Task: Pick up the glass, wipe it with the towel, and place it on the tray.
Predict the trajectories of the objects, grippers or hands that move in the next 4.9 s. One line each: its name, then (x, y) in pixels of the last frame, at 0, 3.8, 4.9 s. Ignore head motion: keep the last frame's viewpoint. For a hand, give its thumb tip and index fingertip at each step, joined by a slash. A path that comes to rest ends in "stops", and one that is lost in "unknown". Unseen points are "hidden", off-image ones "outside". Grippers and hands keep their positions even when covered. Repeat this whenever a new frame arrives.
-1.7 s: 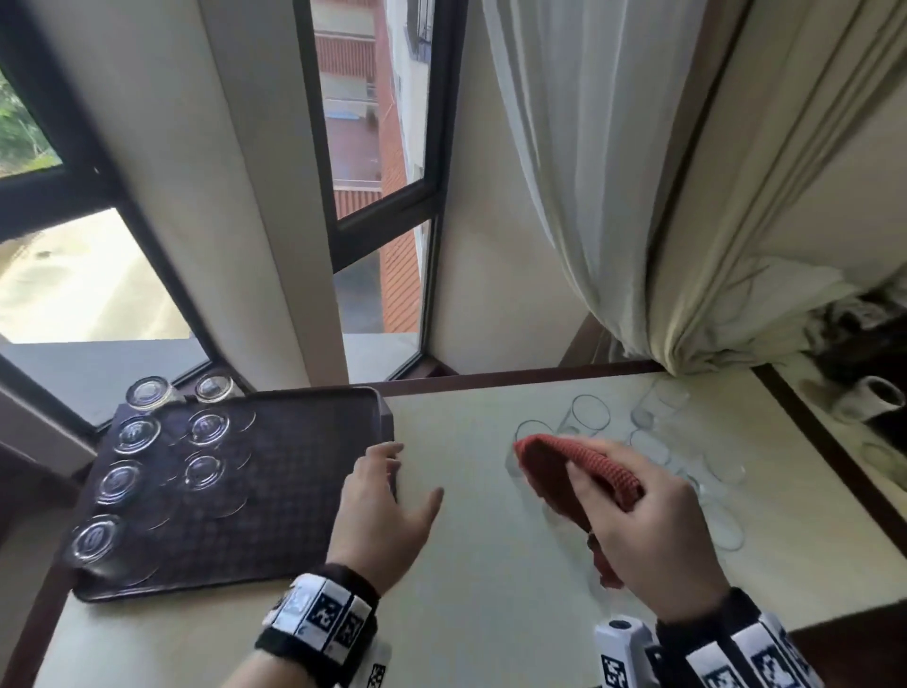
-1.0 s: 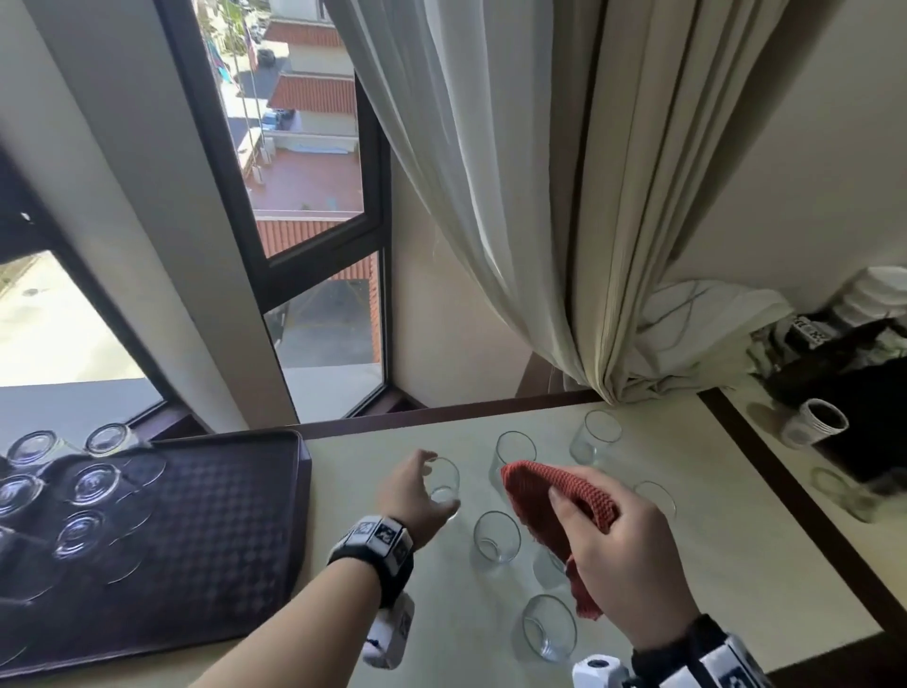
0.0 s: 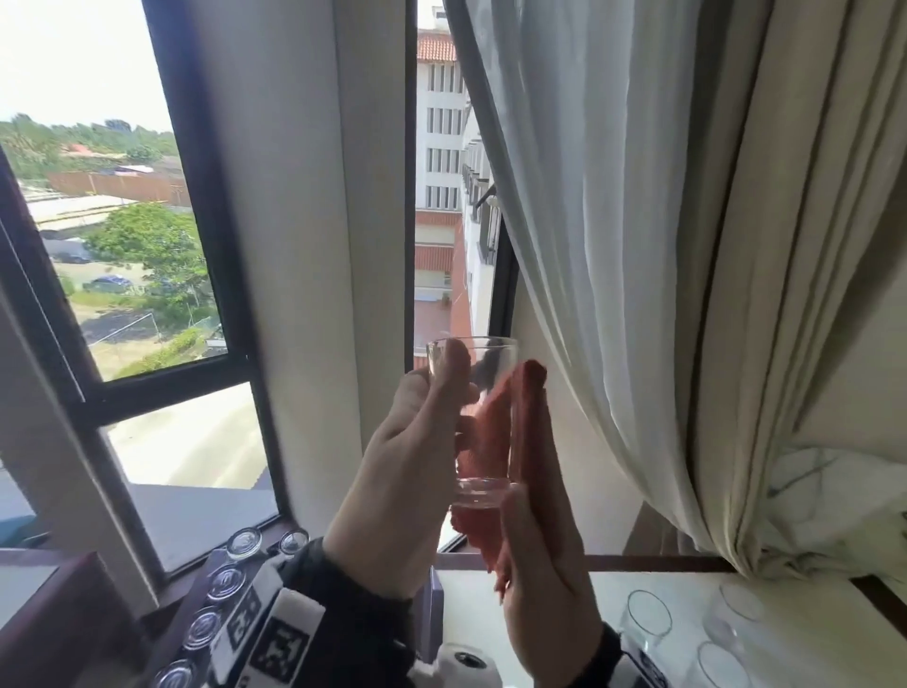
clear drinking glass: (475, 421) (463, 344) (469, 373)
left hand: (459, 349)/(487, 380) (461, 291)/(473, 345) (435, 317)/(471, 343)
right hand: (508, 474)/(517, 395) (517, 488)/(500, 428) (522, 534)/(471, 537)

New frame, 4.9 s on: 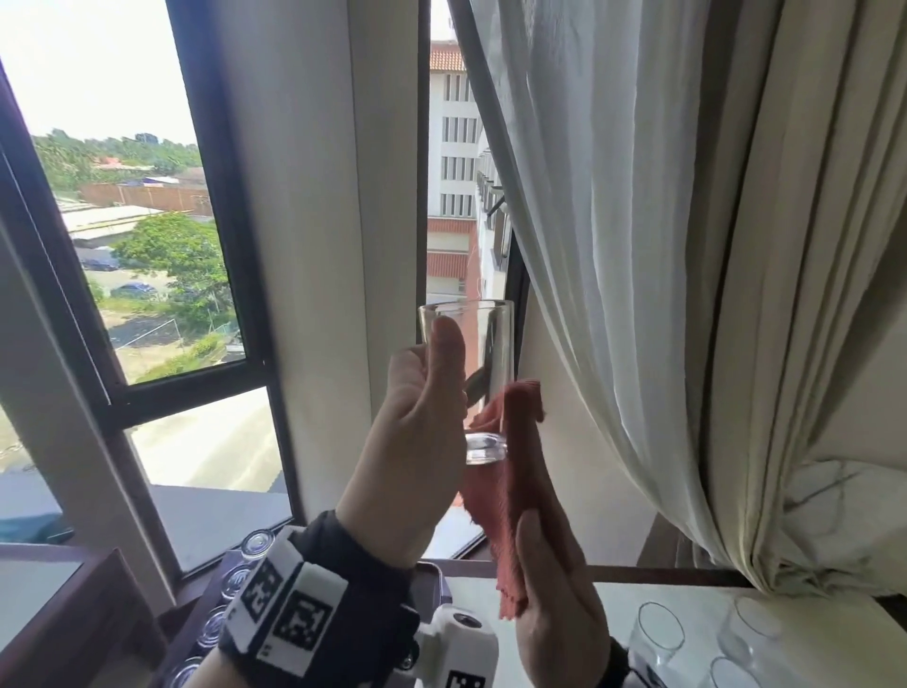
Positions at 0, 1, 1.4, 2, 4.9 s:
clear drinking glass: (472, 380) (483, 392) (506, 432) (487, 397) (466, 373)
red towel: (510, 482) (526, 440) (549, 424) (521, 437) hidden
left hand: (436, 327)/(475, 352) (480, 349)/(487, 380) (486, 378)/(528, 395) (460, 354)/(499, 368) (443, 333)/(469, 341)
right hand: (518, 537)/(470, 539) (530, 483)/(525, 408) (548, 432)/(554, 358) (511, 476)/(520, 391) unknown

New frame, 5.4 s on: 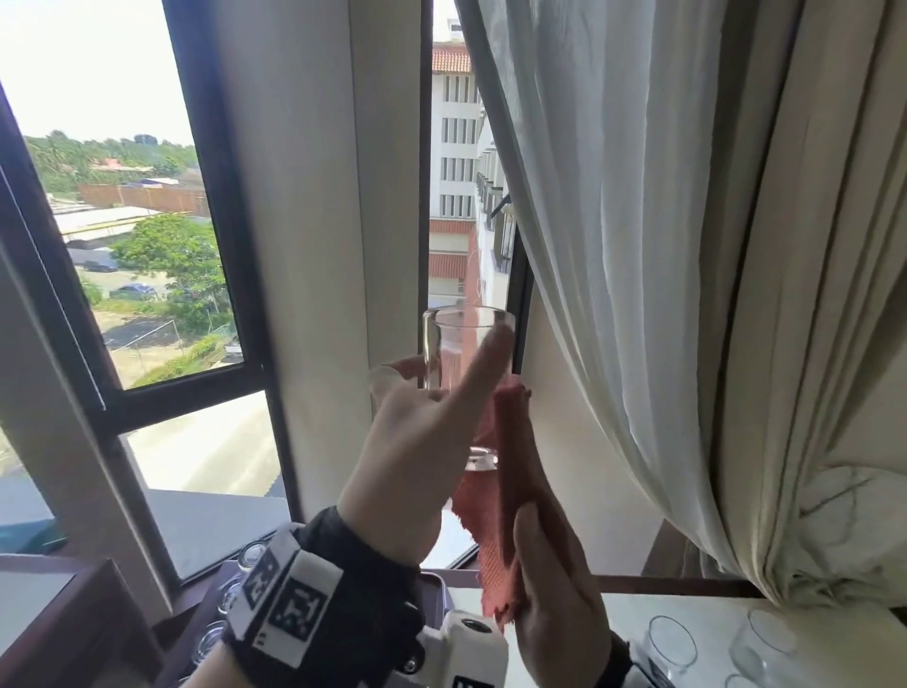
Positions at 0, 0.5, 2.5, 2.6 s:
clear drinking glass: (469, 386) (494, 405) hidden hidden
left hand: (510, 344)/(452, 359) (470, 337)/(491, 364) unknown

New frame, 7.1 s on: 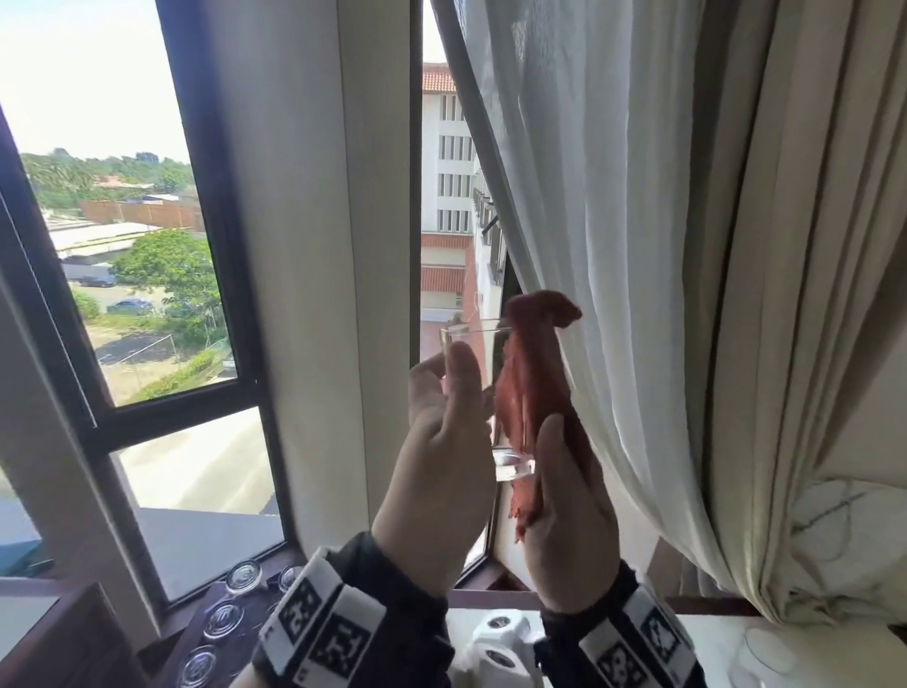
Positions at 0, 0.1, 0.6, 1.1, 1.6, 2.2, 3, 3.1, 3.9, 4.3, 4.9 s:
clear drinking glass: (489, 400) (459, 361) (461, 381) (463, 401) (443, 371) (466, 405) (482, 422) (447, 384) (452, 480) (470, 479) (487, 493)
red towel: hidden hidden hidden (505, 445) (492, 467) (506, 473) (496, 467) (495, 466) (529, 453) (527, 503) (549, 484)
left hand: (458, 357)/(492, 359) (444, 320)/(476, 354) unknown

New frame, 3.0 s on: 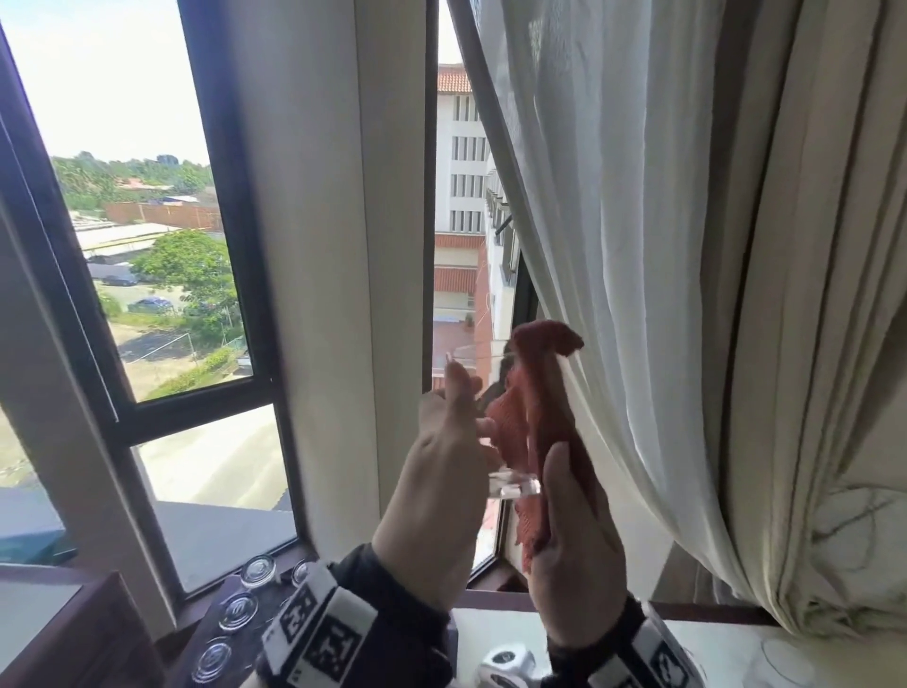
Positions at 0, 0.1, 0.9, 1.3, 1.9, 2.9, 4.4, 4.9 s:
clear drinking glass: (496, 421) (462, 384) (466, 479) (484, 478) (501, 492) (497, 478) (522, 404) (512, 420)
red towel: (511, 466) (510, 465) (543, 453) (542, 503) (563, 485) (555, 457) (525, 465) (519, 453)
left hand: (464, 366)/(510, 389) (464, 338)/(490, 371) (497, 543)/(452, 439) (510, 544)/(466, 451) (526, 556)/(486, 459) (511, 536)/(473, 434) (535, 422)/(540, 443) (541, 428)/(536, 456)

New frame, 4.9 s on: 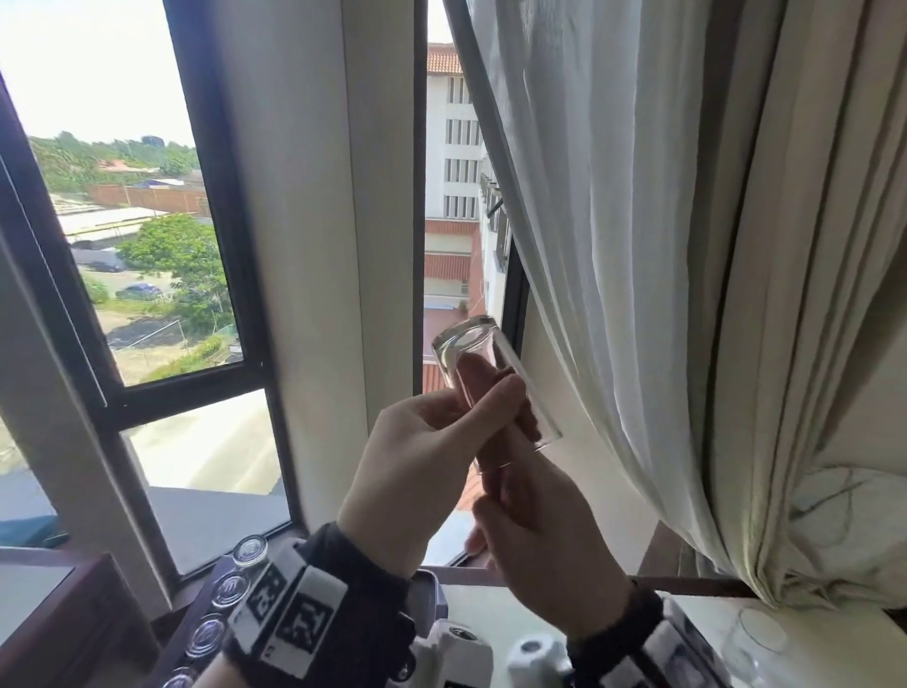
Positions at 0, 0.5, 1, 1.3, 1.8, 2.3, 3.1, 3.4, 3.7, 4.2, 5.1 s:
clear drinking glass: (495, 393) (498, 408) (510, 437) (494, 427) (478, 429) (484, 420) (501, 434) (499, 438) (487, 416) (508, 416) (477, 437)
red towel: (502, 426) (524, 457) (503, 446) (495, 460) (488, 458) (497, 464) (500, 480) (497, 450) (489, 440) (518, 452) (479, 456)
left hand: (522, 400)/(518, 429) (500, 416)/(514, 410) (526, 433)/(515, 446) (497, 418)/(506, 444) (483, 414)/(493, 444) (470, 405)/(494, 415) (485, 429)/(497, 435) (497, 439)/(501, 451) (492, 398)/(489, 432) (470, 407)/(502, 425) (494, 417)/(490, 453)
right hand: (481, 499)/(453, 435) (536, 416)/(484, 436) (464, 506)/(462, 438) (450, 507)/(458, 451) (459, 529)/(453, 452) (515, 440)/(456, 427) (453, 558)/(449, 561) (471, 515)/(454, 443) (469, 514)/(456, 477) (522, 428)/(493, 456) (448, 510)/(439, 445)

